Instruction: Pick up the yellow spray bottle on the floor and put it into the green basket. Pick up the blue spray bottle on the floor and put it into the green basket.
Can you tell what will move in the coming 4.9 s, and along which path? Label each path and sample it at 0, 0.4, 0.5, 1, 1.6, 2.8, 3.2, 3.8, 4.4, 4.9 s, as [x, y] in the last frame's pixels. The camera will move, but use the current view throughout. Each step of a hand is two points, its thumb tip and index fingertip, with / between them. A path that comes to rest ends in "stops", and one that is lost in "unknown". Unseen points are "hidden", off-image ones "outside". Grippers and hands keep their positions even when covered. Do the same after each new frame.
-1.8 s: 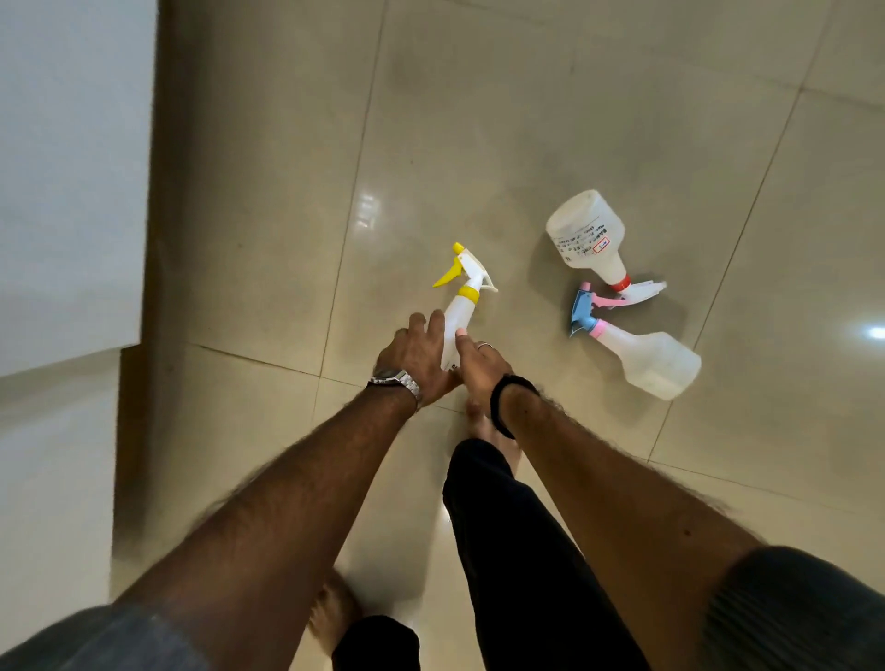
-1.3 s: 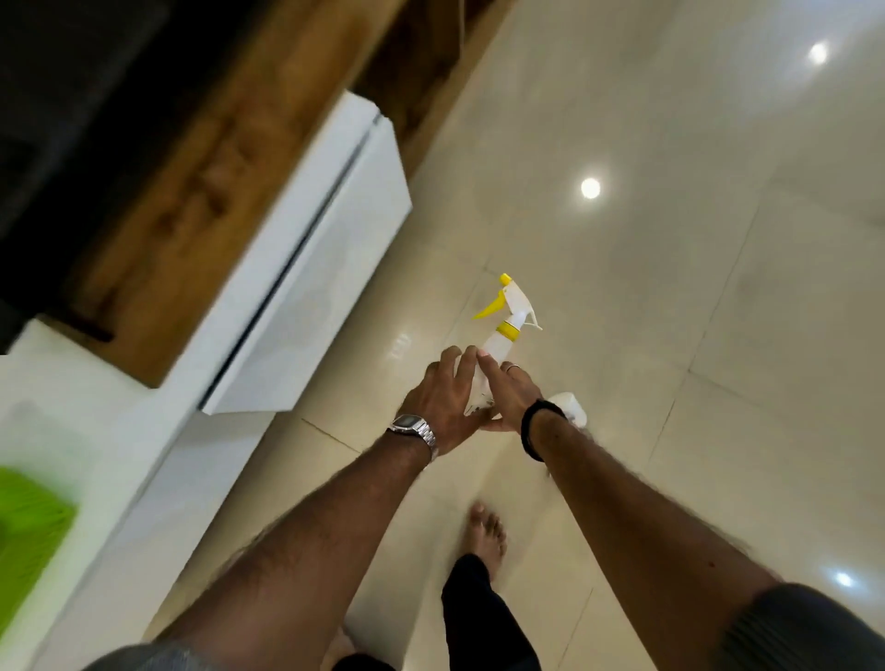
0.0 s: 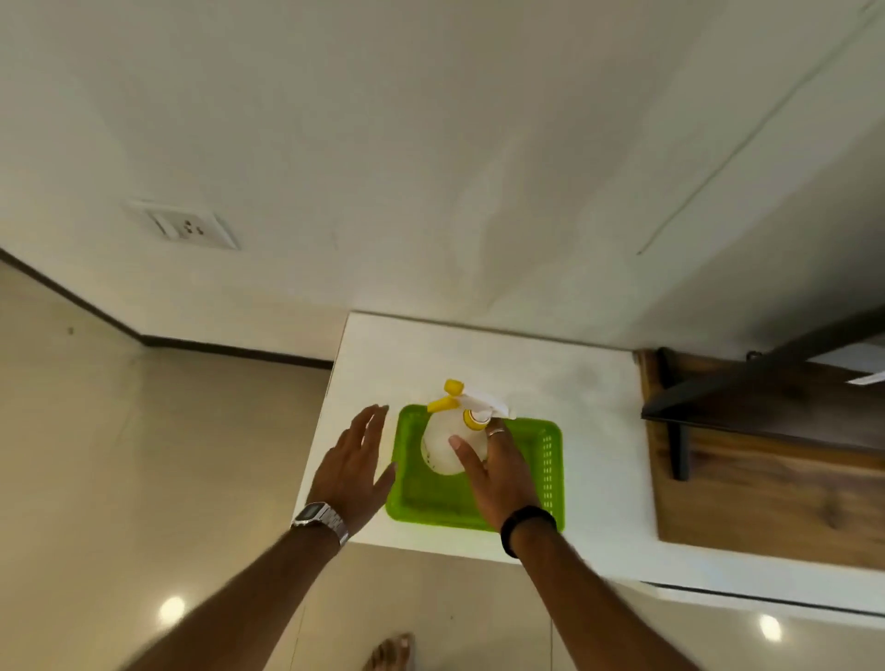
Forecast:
spray bottle with yellow trigger: [456, 433] [423, 446] stops
spray bottle with blue and pink head: outside outside outside outside outside outside outside outside outside [538, 476]
left hand: [397, 462]/[385, 408] [392, 474]/[386, 473] [390, 474]/[385, 472] [376, 525]/[350, 538] outside/[575, 668] outside outside outside outside [509, 510]/[501, 453]
right hand: [455, 441]/[468, 424] [420, 455]/[435, 428] [419, 454]/[436, 426] [445, 491]/[469, 452] outside outside outside outside outside [523, 479]/[542, 450]

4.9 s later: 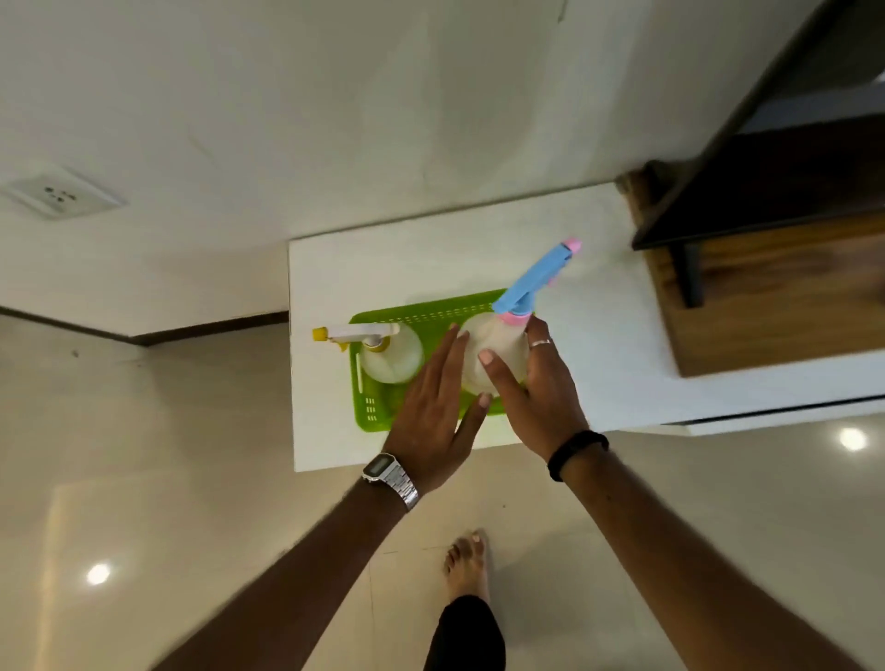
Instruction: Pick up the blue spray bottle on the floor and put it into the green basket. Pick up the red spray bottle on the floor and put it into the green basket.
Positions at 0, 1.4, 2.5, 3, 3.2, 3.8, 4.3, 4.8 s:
spray bottle with blue and pink head: [499, 343] [443, 323] stops
spray bottle with red collar: outside outside outside outside outside outside outside [664, 558]
left hand: [481, 390]/[459, 333] [467, 436]/[466, 409] outside outside outside outside outside [696, 643]/[647, 534]
right hand: [486, 352]/[504, 315] [526, 383]/[533, 348] outside outside outside outside outside [688, 602]/[709, 553]

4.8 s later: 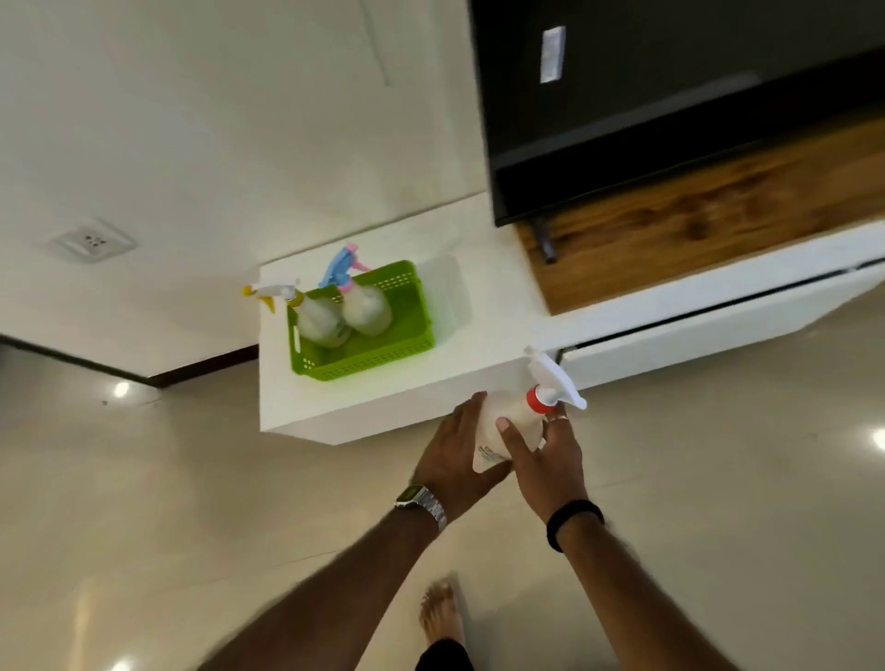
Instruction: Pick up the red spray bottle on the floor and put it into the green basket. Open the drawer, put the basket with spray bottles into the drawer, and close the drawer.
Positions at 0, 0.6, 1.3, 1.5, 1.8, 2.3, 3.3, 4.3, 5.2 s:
spray bottle with red collar: [512, 421] [316, 323] [339, 305] [361, 295] [378, 289] [341, 300] [347, 331] stops
left hand: [519, 460]/[485, 394] [326, 410]/[300, 366] [321, 424]/[298, 369] [327, 417]/[304, 364] [361, 395]/[337, 347] [359, 389]/[339, 351] [344, 377]/[326, 348] [271, 421]/[280, 418] [359, 488]/[342, 440]
right hand: [503, 424]/[528, 400] [315, 330]/[341, 316] [340, 305]/[364, 293] [366, 296]/[387, 281] [376, 289]/[401, 284] [340, 304]/[359, 287] [345, 336]/[364, 323] [428, 471]/[427, 459] [431, 450]/[437, 404]

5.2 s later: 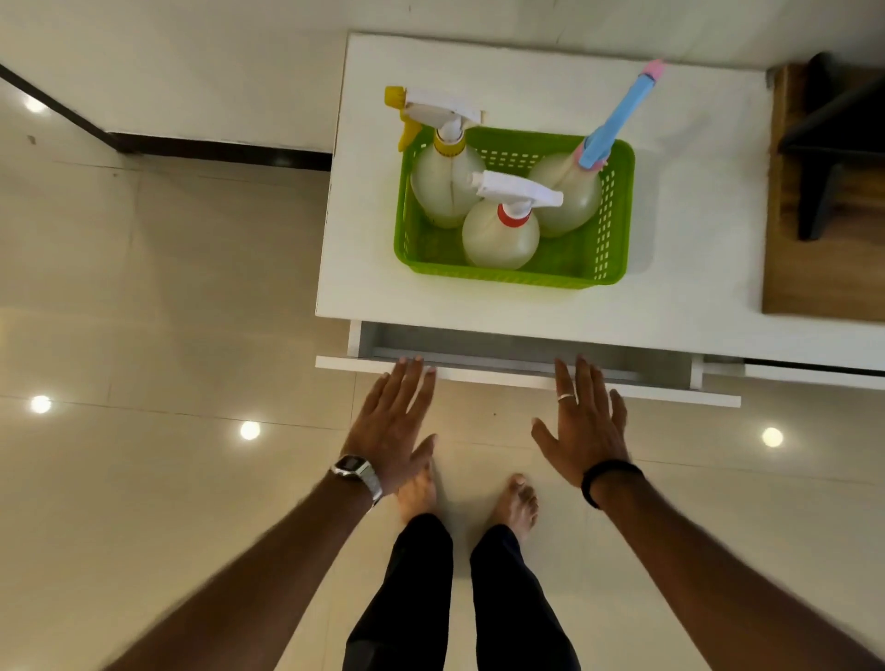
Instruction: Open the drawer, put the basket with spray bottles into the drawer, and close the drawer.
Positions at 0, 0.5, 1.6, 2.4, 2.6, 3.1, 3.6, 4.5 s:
spray bottle with yellow trigger: [447, 174] [447, 174] [447, 174] [447, 174] [444, 174] [441, 227] [428, 411] [416, 435]
spray bottle with blue and pink head: [570, 187] [570, 187] [570, 187] [570, 187] [579, 196] [570, 248] [538, 437] [491, 440]
spray bottle with red collar: [502, 231] [502, 231] [502, 231] [502, 231] [502, 228] [496, 286] [471, 468] [451, 471]
green plastic basket: [514, 209] [514, 209] [514, 209] [514, 209] [515, 207] [511, 261] [483, 447] [458, 458]
white drawer: [526, 365] [528, 384] [516, 465] stops
left hand: [436, 434]/[427, 367] [464, 470]/[450, 405] [452, 641]/[434, 561] [397, 223]/[408, 227] [397, 229]/[406, 247] [392, 296]/[413, 286] [370, 476]/[384, 444] [390, 490]/[395, 459]
right hand: [539, 418]/[561, 362] [540, 472]/[559, 413] [526, 645]/[544, 568] [632, 239]/[625, 232] [626, 238]/[610, 253] [617, 313]/[596, 316] [579, 503]/[565, 478] [530, 484]/[521, 470]

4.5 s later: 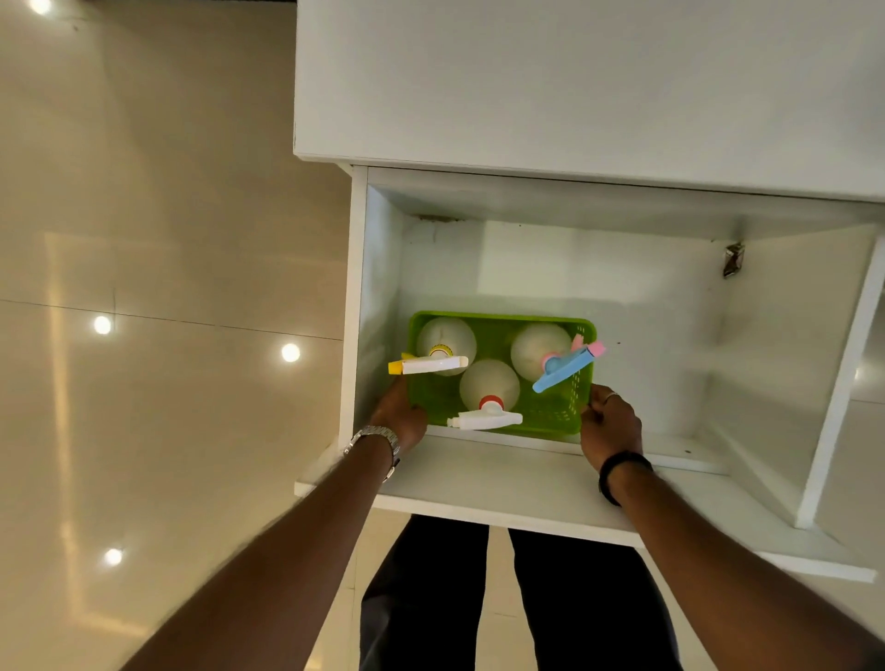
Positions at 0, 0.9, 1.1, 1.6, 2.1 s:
spray bottle with yellow trigger: [445, 344] [420, 345] [420, 345] [424, 318] [438, 198]
spray bottle with blue and pink head: [543, 353] [521, 356] [521, 356] [528, 330] [546, 207]
spray bottle with red collar: [489, 390] [465, 392] [465, 392] [467, 367] [488, 239]
green plastic basket: [499, 375] [475, 375] [475, 375] [478, 348] [494, 238]
white drawer: [567, 374] [567, 374] [567, 374] [599, 347] [617, 267]
left hand: [414, 409]/[421, 374] [432, 552]/[447, 553] [399, 513]/[439, 516] [376, 421]/[423, 457] [393, 242]/[440, 308]
right hand: [589, 409]/[578, 391] [642, 549]/[621, 565] [652, 596]/[626, 600] [751, 488]/[702, 497] [807, 317]/[749, 357]

